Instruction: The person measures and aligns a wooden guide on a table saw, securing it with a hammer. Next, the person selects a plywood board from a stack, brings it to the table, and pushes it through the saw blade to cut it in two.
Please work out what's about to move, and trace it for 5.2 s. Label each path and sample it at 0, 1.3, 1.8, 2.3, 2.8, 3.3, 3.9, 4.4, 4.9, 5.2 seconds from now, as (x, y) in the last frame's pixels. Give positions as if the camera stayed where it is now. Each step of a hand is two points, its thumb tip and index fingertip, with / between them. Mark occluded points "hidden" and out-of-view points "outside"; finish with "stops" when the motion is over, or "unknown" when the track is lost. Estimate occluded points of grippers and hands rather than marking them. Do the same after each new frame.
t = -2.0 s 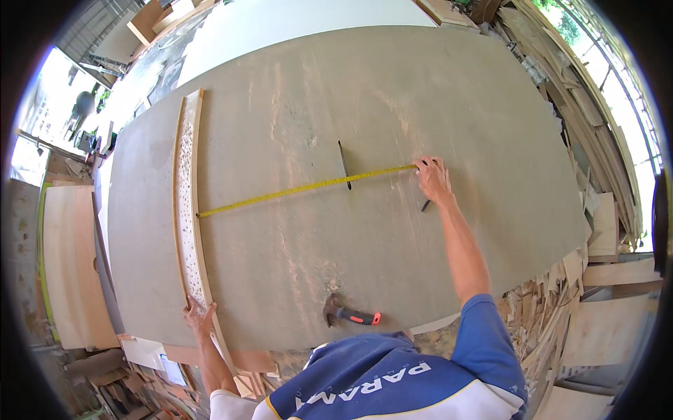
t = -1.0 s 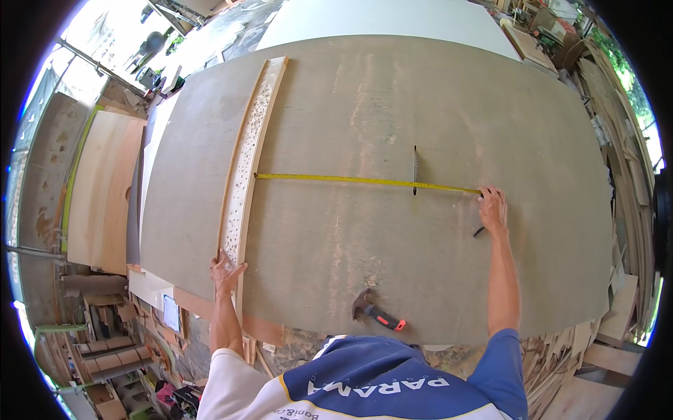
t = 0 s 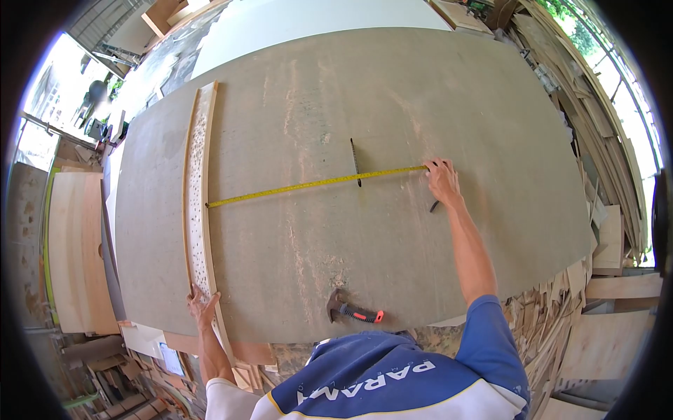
black and yellow tape measure: (434, 167) (433, 167) (434, 167) (434, 167) (434, 167) (410, 256) (172, 304) (181, 307) stops
claw hammer with black and red handle: (352, 311) (352, 311) (352, 311) (352, 311) (352, 311) (352, 311) (352, 311) (352, 311) (352, 308) (336, 301)
long white wooden guide with nail holes: (197, 212) hidden (196, 210) (196, 212) (196, 213) (193, 225) (186, 248) (189, 238) stops
right hand: (429, 175)/(426, 165) (429, 175)/(427, 165) (429, 175)/(425, 166) (429, 175)/(427, 165) (428, 175)/(426, 163) (401, 260)/(404, 243) (178, 313)/(169, 306) (241, 284)/(242, 272) (366, 321)/(374, 306) (345, 312)/(353, 308)

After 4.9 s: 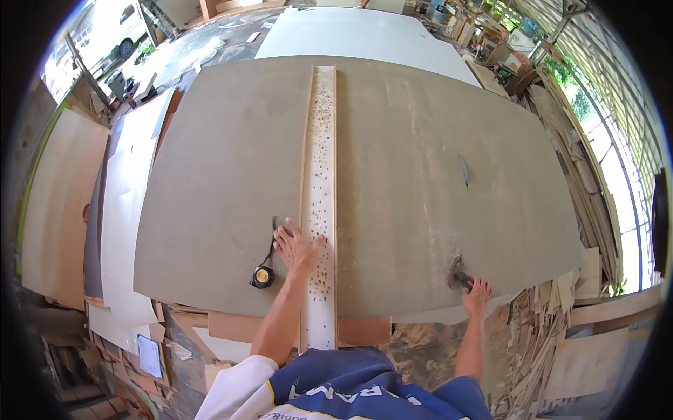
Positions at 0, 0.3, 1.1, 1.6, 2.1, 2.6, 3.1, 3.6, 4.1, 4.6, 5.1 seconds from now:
claw hammer with black and red handle: (463, 278) (451, 272) (338, 194) (335, 196) (325, 217) (337, 135) (327, 91) (336, 77) (336, 76) (326, 98) (367, 260)
long white wooden guide with nail holes: (320, 191) (321, 191) (320, 187) (319, 186) (318, 180) (317, 174) (315, 166) (315, 166) (315, 166) (316, 170) (318, 187)
right hand: (468, 291)/(475, 277) (451, 285)/(458, 281) (335, 206)/(344, 204) (330, 212)/(338, 206) (328, 223)/(339, 216) (337, 141)/(343, 150) (326, 96)/(337, 98) (334, 85)/(344, 90) (331, 86)/(342, 90) (325, 101)/(338, 106) (369, 269)/(364, 275)

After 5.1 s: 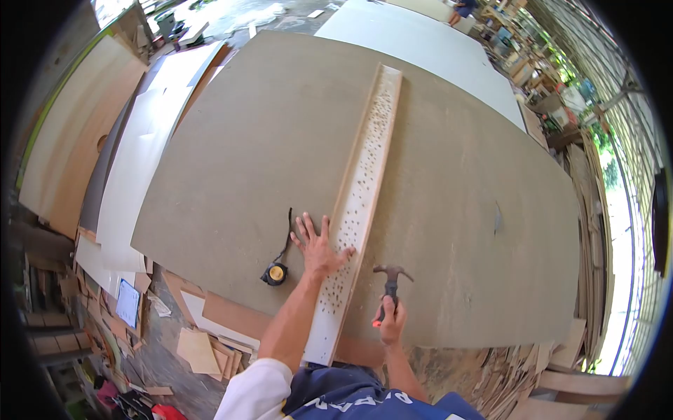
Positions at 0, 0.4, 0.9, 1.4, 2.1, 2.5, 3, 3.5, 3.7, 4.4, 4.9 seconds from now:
claw hammer with black and red handle: (390, 289) (389, 318) (373, 243) (362, 189) (363, 186) (360, 262) (344, 297) (341, 282) (352, 284) (364, 302) (328, 296)
long white wooden guide with nail holes: (360, 197) (357, 216) (357, 220) (353, 211) (352, 210) (352, 222) (353, 226) (353, 225) (354, 225) (354, 231) (357, 241)
left hand: (352, 251)/(323, 217) (341, 279)/(315, 248) (334, 305)/(308, 273) (335, 305)/(309, 273) (334, 304)/(310, 273) (335, 304)/(310, 274) (335, 304)/(310, 275) (334, 303)/(310, 273) (333, 303)/(310, 273) (330, 306)/(309, 272) (311, 320)/(304, 293)
right hand: (389, 297)/(380, 301) (386, 325)/(380, 332) (366, 250)/(370, 258) (354, 200)/(366, 204) (359, 194)/(370, 198) (354, 275)/(358, 277) (341, 308)/(355, 299) (341, 299)/(355, 294) (339, 301)/(354, 294) (357, 309)/(359, 311) (324, 322)/(329, 314)

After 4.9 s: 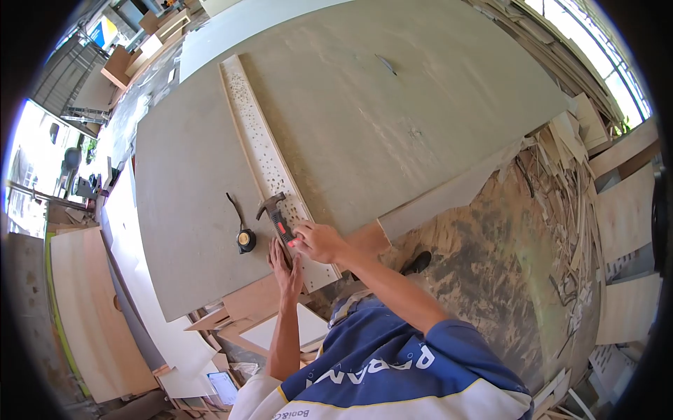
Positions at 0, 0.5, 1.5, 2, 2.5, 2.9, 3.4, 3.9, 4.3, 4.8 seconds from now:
long white wooden guide with nail holes: (266, 168) (270, 163) (313, 163) hidden hidden hidden hidden hidden hidden hidden
left hand: (299, 255)/(278, 239) (308, 274)/(284, 264) (423, 292)/(422, 291) (577, 266)/(574, 261) (557, 308)/(554, 300) (562, 308)/(560, 306) (588, 294)/(586, 292) (597, 302)/(596, 300) (609, 291)/(607, 291) (608, 288)/(607, 288)
right hand: (296, 243)/(298, 235) (462, 276)/(462, 276) (504, 336)/(500, 337) (508, 362)/(504, 363) (506, 366)/(503, 367) (565, 369)/(563, 368) (551, 362)/(551, 362) (583, 349)/(580, 350) (599, 338)/(598, 338) (625, 295)/(624, 295)

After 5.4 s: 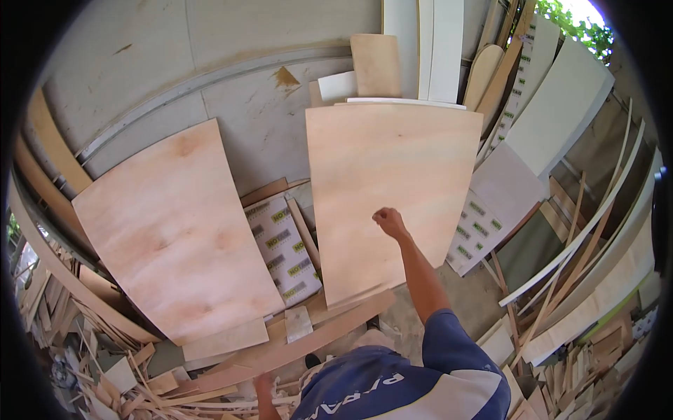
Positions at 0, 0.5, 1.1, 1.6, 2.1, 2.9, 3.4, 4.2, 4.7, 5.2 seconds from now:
pale plywood sheet: (389, 196) (379, 193) (392, 195) (408, 209) (392, 182) (397, 185) (408, 235) (445, 281) (458, 301) (418, 322)
tan plywood sheet: hidden hidden (418, 94) (418, 94) (418, 94) (418, 94) (421, 140) (414, 154) (448, 194) (465, 213)
left hand: (265, 373)/(268, 373) (325, 358)/(326, 359) (260, 275)/(255, 273) (289, 172)/(286, 164) (323, 123)/(319, 122) (294, 117)/(300, 121) (334, 112)/(330, 102) (360, 122)/(358, 118) (408, 185)/(416, 173) (433, 228)/(441, 197)
right hand: (373, 216)/(375, 216) (393, 120)/(398, 104) (422, 126)/(426, 115) (446, 140)/(447, 133) (416, 113)/(416, 106) (426, 117)/(427, 117) (484, 167)/(483, 168) (524, 225)/(523, 219) (533, 217)/(528, 218) (512, 225)/(522, 202)

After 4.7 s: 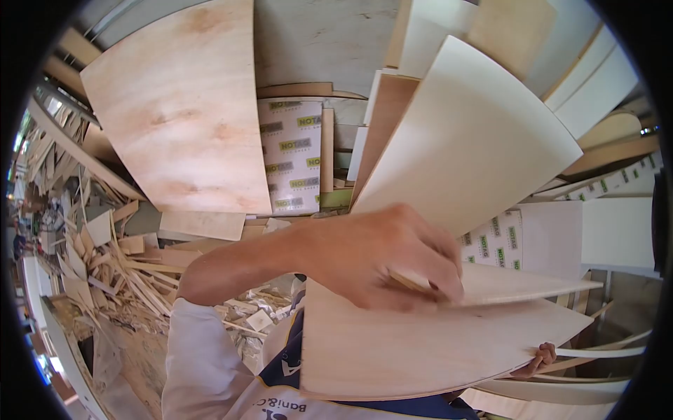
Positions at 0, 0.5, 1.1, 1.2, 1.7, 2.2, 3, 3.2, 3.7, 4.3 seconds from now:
pale plywood sheet: (415, 346) (357, 349) (356, 348) (363, 338) (392, 318) (389, 301) (439, 182) (421, 169) (365, 185) (365, 185)
tan plywood sheet: (489, 286) (487, 315) (471, 322) (471, 314) (460, 292) (459, 279) hidden hidden hidden hidden
left hand: (432, 296)/(459, 296) (402, 377)/(457, 349) (416, 349)/(460, 292) (422, 301)/(437, 258) (252, 221)/(260, 213) (283, 241)/(291, 231) (260, 282)/(266, 281) (268, 327)/(272, 326) (260, 334)/(266, 335) (203, 311)/(208, 310)
right hand: (538, 361)/(536, 353) (513, 363)/(543, 356) (518, 359)/(543, 354) (523, 358)/(547, 350) (531, 343)/(550, 328) (541, 331)/(558, 319) (539, 122)/(539, 115) (520, 92)/(525, 88) (431, 105)/(433, 102) (219, 51)/(222, 42)

